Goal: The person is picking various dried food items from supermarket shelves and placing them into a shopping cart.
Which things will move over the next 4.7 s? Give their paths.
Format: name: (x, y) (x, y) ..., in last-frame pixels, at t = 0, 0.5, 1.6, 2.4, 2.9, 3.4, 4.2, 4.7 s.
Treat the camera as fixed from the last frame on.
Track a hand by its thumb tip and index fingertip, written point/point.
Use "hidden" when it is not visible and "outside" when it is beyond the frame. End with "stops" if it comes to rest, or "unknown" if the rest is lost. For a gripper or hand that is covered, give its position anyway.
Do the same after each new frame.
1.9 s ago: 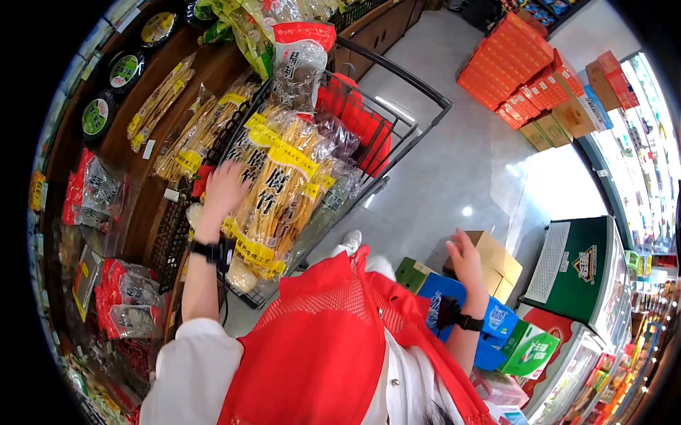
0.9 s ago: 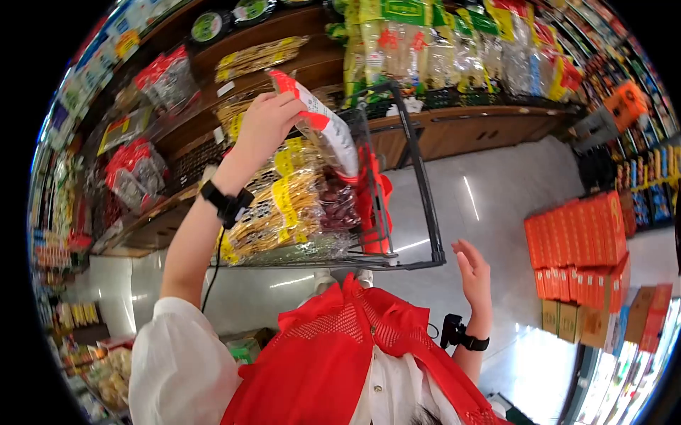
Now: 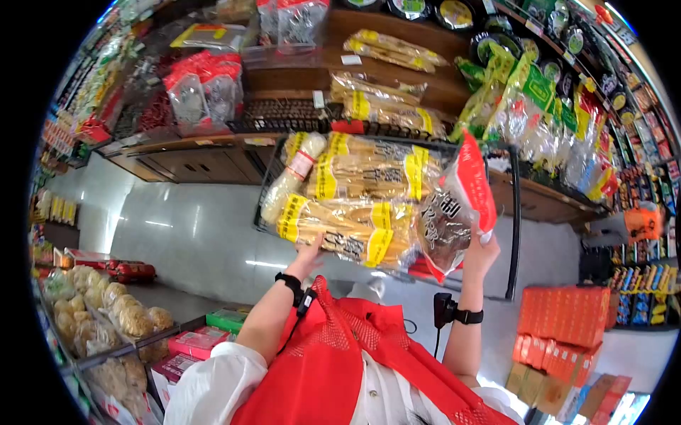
red-and-clear bag of starch noodle sheets: (458, 210) (490, 232) (210, 228) (147, 156) (158, 103) (173, 82) (269, 9) (272, 21)
left hand: (322, 230)/(312, 235) (332, 247)/(327, 250) (186, 238)/(193, 230) (138, 168)/(143, 162) (141, 117)/(152, 117) (155, 88)/(167, 90) (252, 15)/(255, 15) (257, 11)/(257, 11)
right hand: (474, 221)/(475, 220) (519, 244)/(521, 237) (221, 221)/(222, 222) (151, 126)/(159, 122) (169, 67)/(166, 73) (179, 67)/(181, 69) (284, 4)/(281, 4) (291, 9)/(295, 8)

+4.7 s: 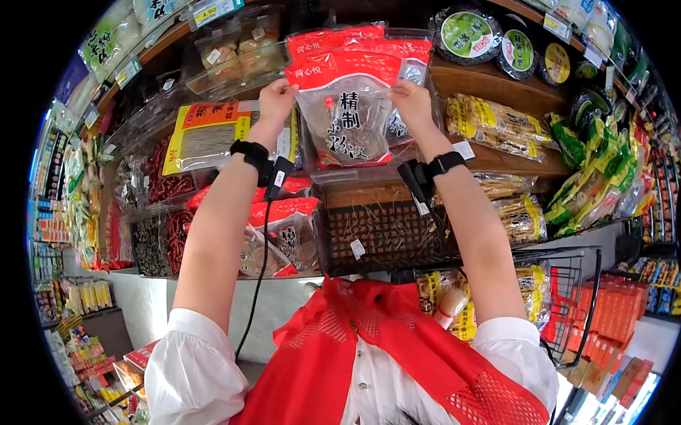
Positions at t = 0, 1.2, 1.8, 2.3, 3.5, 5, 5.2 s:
red-and-clear bag of starch noodle sheets: (344, 112) (346, 116) (361, 116) (361, 116) (367, 111) (345, 95) (350, 96)
yellow-and-orange bag of sweet potato noodles: (223, 135) (232, 138) (318, 63) (482, 72) (388, 47) (394, 77) (394, 77)
left hand: (297, 85)/(296, 83) (202, 150)/(212, 148) (235, 81)/(247, 79) (410, 7)/(414, 10) (345, 85)/(346, 80) (376, 138)/(390, 91) (380, 129)/(392, 83)
right hand: (385, 90)/(390, 85) (359, 114)/(367, 75) (382, 114)/(413, 60) (508, 81)/(512, 70) (420, 61)/(417, 52) (403, 114)/(398, 63) (403, 109)/(402, 58)

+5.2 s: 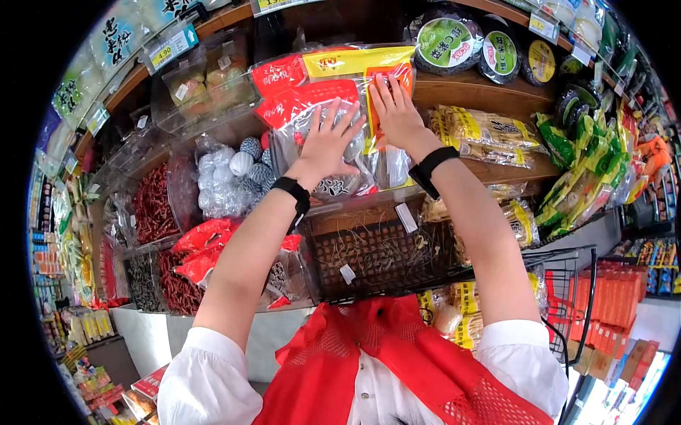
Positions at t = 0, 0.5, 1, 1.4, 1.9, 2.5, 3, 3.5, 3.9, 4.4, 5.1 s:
red-and-clear bag of starch noodle sheets: (319, 138) (321, 143) (321, 150) (321, 149) (318, 145) (328, 147) (324, 147) (320, 145) (328, 119) stops
yellow-and-orange bag of sweet potato noodles: (367, 106) (386, 102) stops
left hand: (356, 169)/(365, 117) (336, 224)/(335, 192) (282, 88)/(281, 77) (285, 100)/(281, 97) (287, 94)/(284, 91) (303, 91)/(305, 86) (279, 115)/(287, 90) (329, 205)/(320, 175) (302, 278)/(293, 247) (223, 364)/(206, 351) (249, 367)/(236, 352)
right hand: (379, 141)/(374, 85) (361, 143)/(366, 129) (362, 176)/(363, 171) (365, 183)/(367, 177) (363, 177)/(364, 174) (376, 182)/(382, 175) (328, 179)/(319, 134) (325, 128)/(324, 89) unknown

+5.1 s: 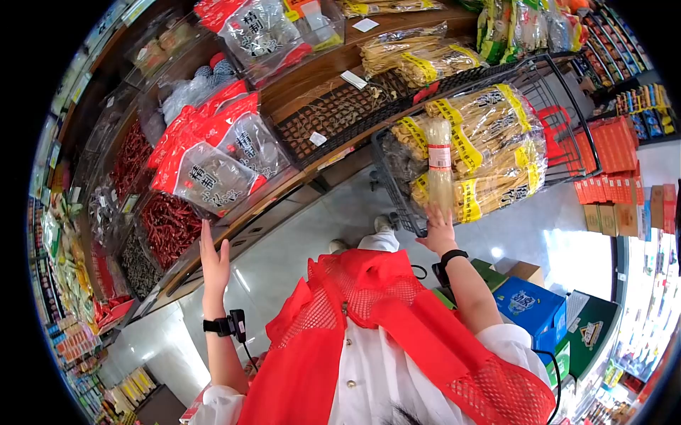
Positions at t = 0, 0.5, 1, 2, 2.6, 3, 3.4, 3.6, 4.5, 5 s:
vermicelli bundle with a red label: (439, 168) (439, 168) (439, 168) (439, 168) (504, 120) (503, 114) (479, 127) (469, 130) (470, 143) (470, 143)
yellow-banded bag of dried tofu sticks: (492, 191) (492, 191) (492, 191) (492, 191) (492, 191) (492, 191) (492, 191) (492, 191) (544, 146) (535, 149)
left hand: (224, 238)/(206, 217) (233, 226)/(215, 204) (278, 195)/(258, 171) (303, 197)/(282, 172) (314, 125)/(306, 108) (379, 94)/(371, 78) (431, 84)/(423, 71) (441, 85)/(434, 73) (557, 135)/(550, 133) (580, 104)/(581, 104)
right hand: (418, 236)/(429, 216) (432, 227)/(443, 203) (457, 211)/(466, 190) (485, 193)/(490, 182) (500, 149)/(513, 139) (506, 124)/(521, 114) (504, 125)/(510, 121) (497, 127)/(501, 123) (557, 144)/(561, 146) (568, 152)/(565, 152)

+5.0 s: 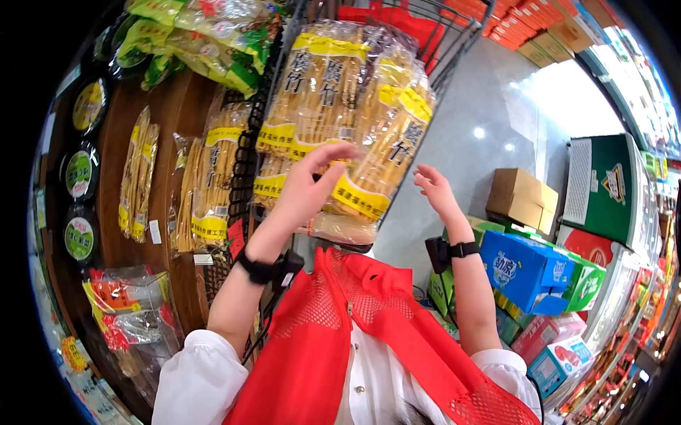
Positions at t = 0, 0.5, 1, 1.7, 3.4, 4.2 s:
left hand: (341, 164)/(350, 144) outside unknown
right hand: (418, 173)/(418, 164) (390, 189)/(399, 182) unknown

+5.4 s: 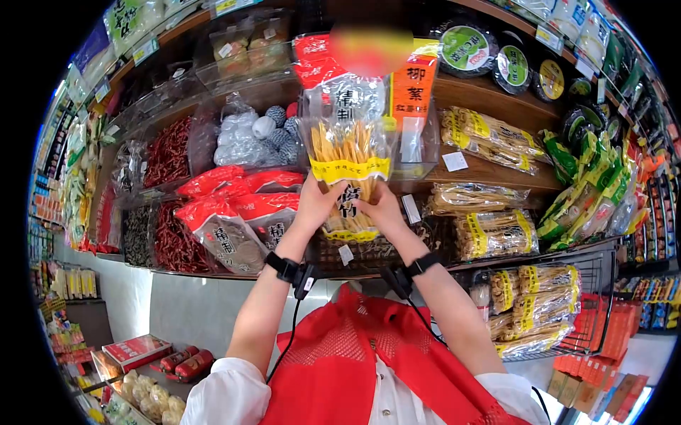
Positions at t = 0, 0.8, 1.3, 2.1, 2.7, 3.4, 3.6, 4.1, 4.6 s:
yellow-banded bag of dried tofu sticks: (349, 175) (333, 192) (330, 185) (314, 176) stops
yellow-banded bag of dried tofu sticks: (545, 303) (545, 303) (545, 303) (545, 303) (557, 286) (559, 297) (551, 290) (400, 216) (335, 204)
left hand: (344, 183)/(335, 163) (303, 166)/(291, 153) (352, 187)/(369, 165) (526, 257)/(541, 247) (568, 298)/(571, 280) (570, 316)/(575, 307) (557, 308)/(563, 285) (374, 268)/(375, 247) (312, 236)/(305, 224)
right hand: (354, 200)/(363, 181) (338, 198)/(349, 187) (390, 191)/(396, 179) (554, 317)/(558, 314) (540, 366)/(542, 365) (589, 315)/(589, 307) (577, 301)/(581, 289) (416, 259)/(421, 236) (339, 226)/(346, 215)

